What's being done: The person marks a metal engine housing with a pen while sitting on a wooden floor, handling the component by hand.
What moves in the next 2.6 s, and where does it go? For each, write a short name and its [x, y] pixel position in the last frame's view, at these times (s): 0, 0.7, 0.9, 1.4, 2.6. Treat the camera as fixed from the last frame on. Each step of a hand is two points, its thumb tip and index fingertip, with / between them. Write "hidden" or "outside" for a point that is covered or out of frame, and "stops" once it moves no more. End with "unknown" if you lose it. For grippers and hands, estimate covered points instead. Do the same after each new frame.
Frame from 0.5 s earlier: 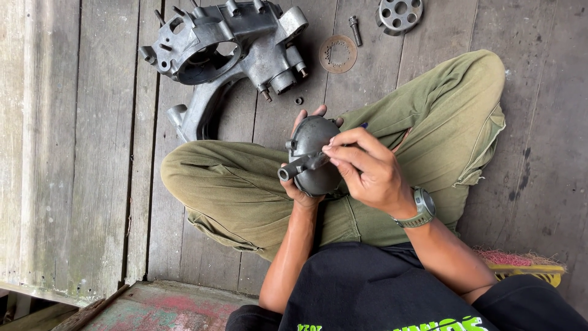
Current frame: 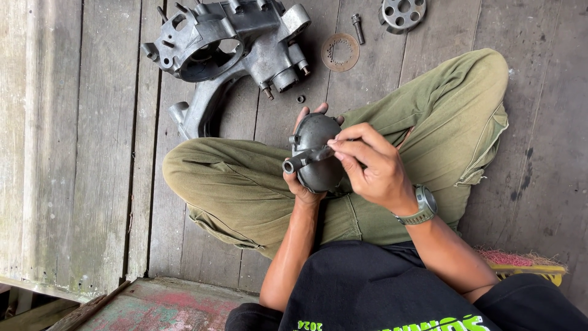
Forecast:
domed gray metal engine cover with lever: [317, 154] [317, 151] [316, 151] [317, 149] [327, 142]
left hand: [282, 165]/[303, 109] [286, 163]/[303, 108] [284, 162]/[302, 108] [289, 152]/[298, 107] [337, 163]/[301, 109]
right hand: [338, 149]/[330, 147] [338, 147]/[331, 144] [339, 144]/[331, 141] [345, 140]/[337, 140] [349, 139]/[339, 138]

